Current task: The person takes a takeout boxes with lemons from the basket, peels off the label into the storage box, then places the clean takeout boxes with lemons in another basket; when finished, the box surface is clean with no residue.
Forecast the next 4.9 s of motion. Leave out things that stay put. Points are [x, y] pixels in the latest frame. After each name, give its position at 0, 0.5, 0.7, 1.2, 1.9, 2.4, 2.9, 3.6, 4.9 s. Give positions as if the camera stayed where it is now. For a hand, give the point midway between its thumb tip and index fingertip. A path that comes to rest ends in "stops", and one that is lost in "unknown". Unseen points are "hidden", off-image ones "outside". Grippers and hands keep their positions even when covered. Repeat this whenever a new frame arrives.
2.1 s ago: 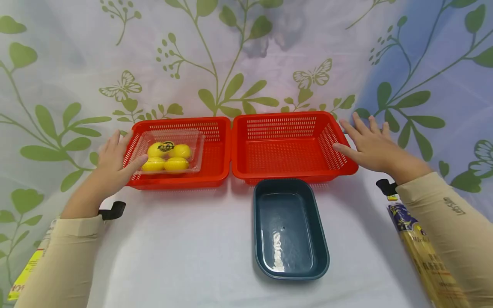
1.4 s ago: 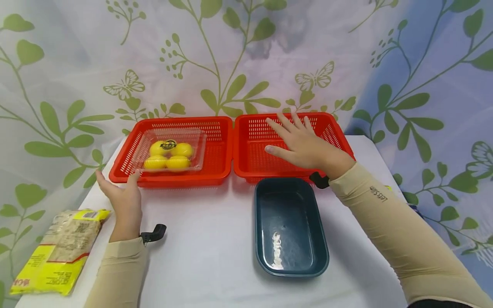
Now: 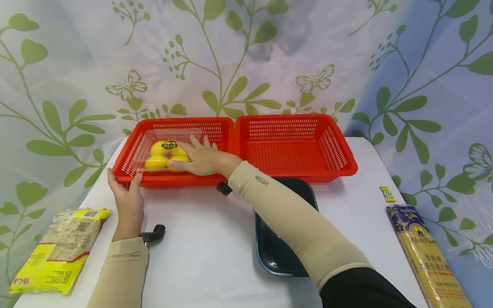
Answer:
clear plastic takeout box with lemons: [170, 151] [170, 151] [170, 151] [170, 151] [170, 151] [170, 152] [171, 151] [172, 150] [175, 140]
black and gold label sticker: [169, 145] [169, 145] [169, 145] [169, 145] [169, 145] [169, 145] [170, 145] [171, 145] [177, 130]
right hand: [176, 153] [183, 152] [184, 153] [186, 153] [190, 151] [192, 149] [194, 148] [197, 145] [209, 131]

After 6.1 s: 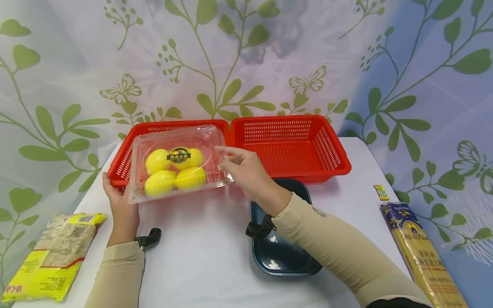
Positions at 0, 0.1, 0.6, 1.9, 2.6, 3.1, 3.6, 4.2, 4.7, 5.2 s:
clear plastic takeout box with lemons: [179, 163] [180, 166] [182, 196] [193, 231] [189, 226] [191, 224] stops
black and gold label sticker: [179, 156] [179, 159] [179, 187] [191, 225] [190, 218] [191, 217] stops
right hand: [220, 155] [220, 159] [223, 184] [229, 220] [226, 225] [226, 224] [225, 225] [223, 226] [228, 213] [206, 208]

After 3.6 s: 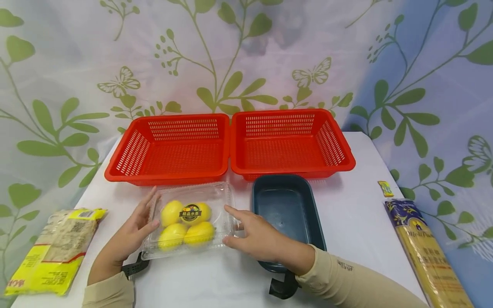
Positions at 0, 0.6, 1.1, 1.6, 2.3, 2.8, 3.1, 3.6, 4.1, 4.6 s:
black and gold label sticker: [190, 213] [190, 210] [191, 211] [191, 211] [191, 211] [191, 212] [191, 213] [189, 216] [197, 212] [246, 194]
right hand: [226, 223] [224, 223] [229, 211] [206, 205] [193, 209] [195, 209] [195, 211] [193, 211] [206, 206] [257, 189]

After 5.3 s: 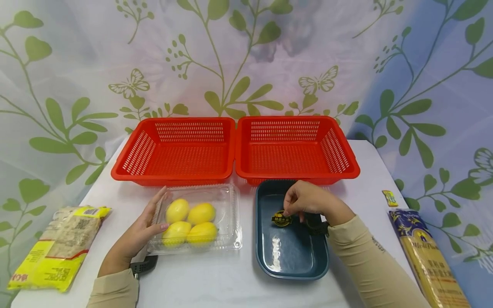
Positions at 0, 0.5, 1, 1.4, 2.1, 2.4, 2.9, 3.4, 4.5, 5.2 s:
clear plastic takeout box with lemons: [194, 220] [194, 220] [194, 220] [194, 220] [194, 220] [194, 220] [194, 220] [193, 217] [256, 150] [289, 143]
right hand: [290, 214] [287, 212] [291, 203] [307, 187] [343, 174] stops

